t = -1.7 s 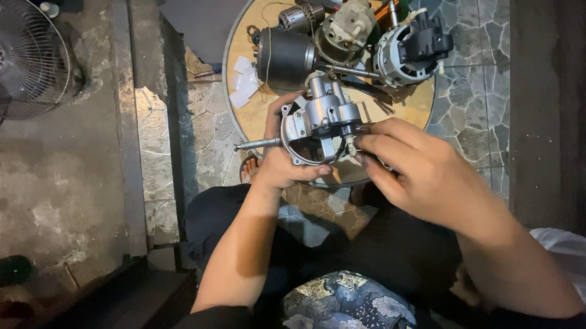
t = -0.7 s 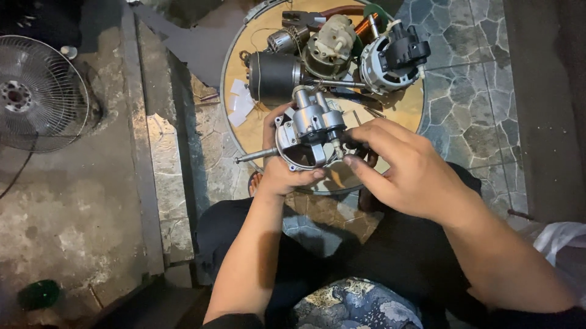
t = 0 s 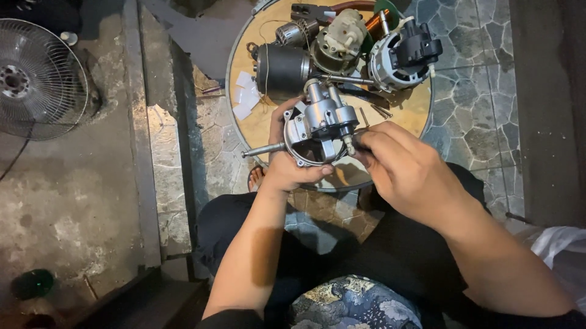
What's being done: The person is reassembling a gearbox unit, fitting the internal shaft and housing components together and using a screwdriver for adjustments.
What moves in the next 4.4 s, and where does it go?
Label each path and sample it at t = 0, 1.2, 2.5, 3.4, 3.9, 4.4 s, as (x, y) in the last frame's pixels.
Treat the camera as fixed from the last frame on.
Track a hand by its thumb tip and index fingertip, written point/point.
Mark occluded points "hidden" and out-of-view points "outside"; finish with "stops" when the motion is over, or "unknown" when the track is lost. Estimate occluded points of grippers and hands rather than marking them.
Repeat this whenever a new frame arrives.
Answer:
long thin metal screw: hidden hidden (357, 154) (364, 146) (368, 141) (361, 141)
left hand: (329, 163)/(298, 102) (328, 162)/(299, 99) (328, 160)/(300, 99) (334, 176)/(298, 97) (329, 168)/(318, 118) (328, 160)/(300, 96)
right hand: (366, 152)/(361, 143) (363, 160)/(359, 141) (362, 151)/(365, 136) (378, 155)/(384, 146) (379, 146)/(383, 138) (367, 146)/(372, 140)

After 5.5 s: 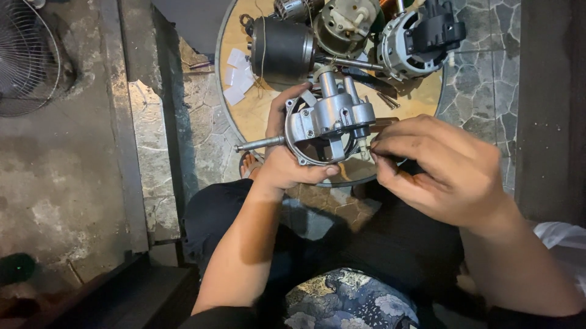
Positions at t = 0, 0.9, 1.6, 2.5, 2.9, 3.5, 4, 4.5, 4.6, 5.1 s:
silver motor housing with gearbox and shaft: (323, 125) (322, 121) (320, 118) (318, 122) (319, 121) (319, 122) (320, 120) (329, 123) (328, 118) (336, 118)
left hand: (333, 163)/(302, 88) (330, 160)/(300, 86) (334, 163)/(290, 82) (333, 160)/(289, 82) (329, 163)/(288, 84) (333, 162)/(290, 81) (332, 163)/(290, 84) (336, 165)/(311, 81) (335, 165)/(308, 75) (320, 172)/(207, 120)
right hand: (373, 155)/(382, 149) (373, 151)/(373, 138) (363, 148)/(370, 137) (362, 143)/(368, 141) (363, 148)/(367, 141) (362, 147)/(365, 140) (358, 153)/(365, 135) (352, 162)/(362, 85) (349, 158)/(363, 83) (350, 157)/(368, 84)

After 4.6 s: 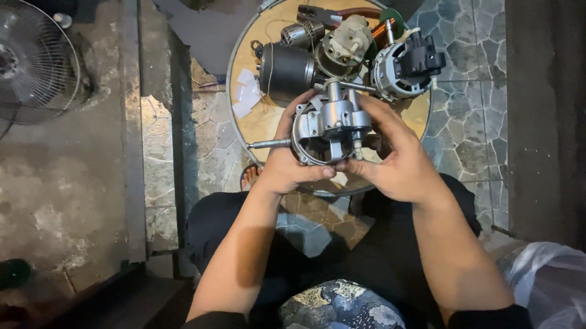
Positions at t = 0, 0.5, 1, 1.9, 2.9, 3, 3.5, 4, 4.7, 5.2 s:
silver motor housing with gearbox and shaft: (327, 129) (334, 129) (339, 130) (342, 133) (338, 136) (338, 136) (337, 137) (335, 132) stops
left hand: (333, 169)/(311, 92) (319, 175)/(222, 126) (366, 189)/(333, 81) (362, 178)/(328, 97) (353, 181)/(327, 101) (352, 181)/(323, 102) (349, 180)/(320, 101) stops
right hand: (345, 164)/(358, 100) (346, 164)/(362, 100) (350, 166)/(357, 101) (382, 159)/(373, 150) (379, 160)/(376, 155) (378, 159)/(376, 151) (376, 164)/(374, 153) (371, 157)/(369, 152) (371, 152)/(370, 153) (371, 152)/(370, 154)

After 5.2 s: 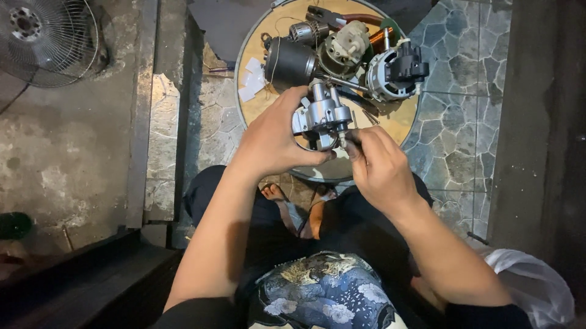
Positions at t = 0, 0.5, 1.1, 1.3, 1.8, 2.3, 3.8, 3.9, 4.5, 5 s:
right hand: (352, 142)/(350, 144) (336, 150)/(345, 136) (336, 142)/(345, 140) (339, 143)/(348, 138) (345, 141)/(348, 138) (364, 141)/(365, 133) (348, 139)/(351, 137) (349, 139)/(353, 140) (352, 142)/(348, 139) (345, 143)/(352, 143)

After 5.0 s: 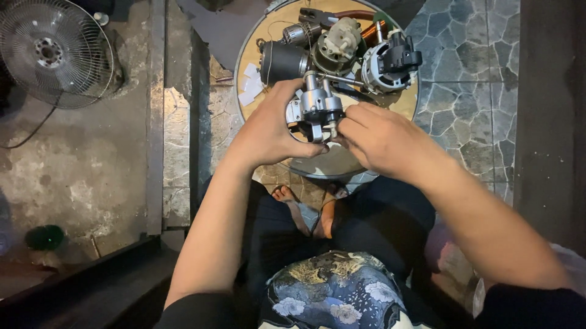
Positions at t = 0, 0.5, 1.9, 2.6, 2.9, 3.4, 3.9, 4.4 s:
left hand: (325, 149)/(306, 82) (317, 154)/(304, 82) (324, 150)/(305, 75) (323, 152)/(303, 86) (316, 147)/(308, 83) (322, 146)/(312, 79) (322, 146)/(319, 78) (315, 147)/(319, 75)
right hand: (341, 135)/(349, 135) (330, 153)/(337, 122) (326, 147)/(327, 128) (334, 107)/(321, 98) (323, 111)/(313, 100) (324, 112)/(316, 101) (336, 149)/(334, 135) (345, 137)/(332, 133)

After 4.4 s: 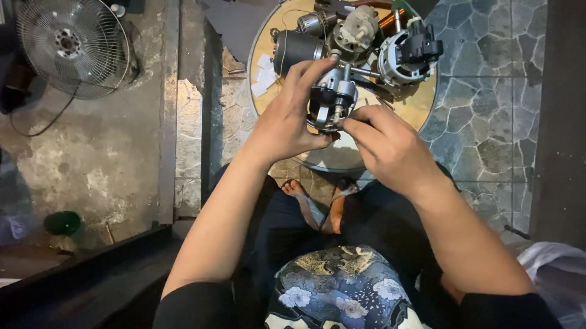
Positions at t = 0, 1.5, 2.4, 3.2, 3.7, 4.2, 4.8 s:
silver motor housing with gearbox and shaft: (331, 99) (333, 115) (325, 117) (318, 119) stops
left hand: (326, 137)/(333, 62) (323, 149)/(352, 79) (322, 145)/(297, 110) (307, 131)/(295, 98) (318, 138)/(291, 95) (317, 140)/(299, 101) (319, 139)/(299, 99)
right hand: (357, 127)/(344, 122) (346, 132)/(351, 131) (345, 127)/(347, 125) (338, 127)/(338, 122) (339, 125)/(347, 112) (326, 136)/(324, 96) (329, 132)/(328, 94)

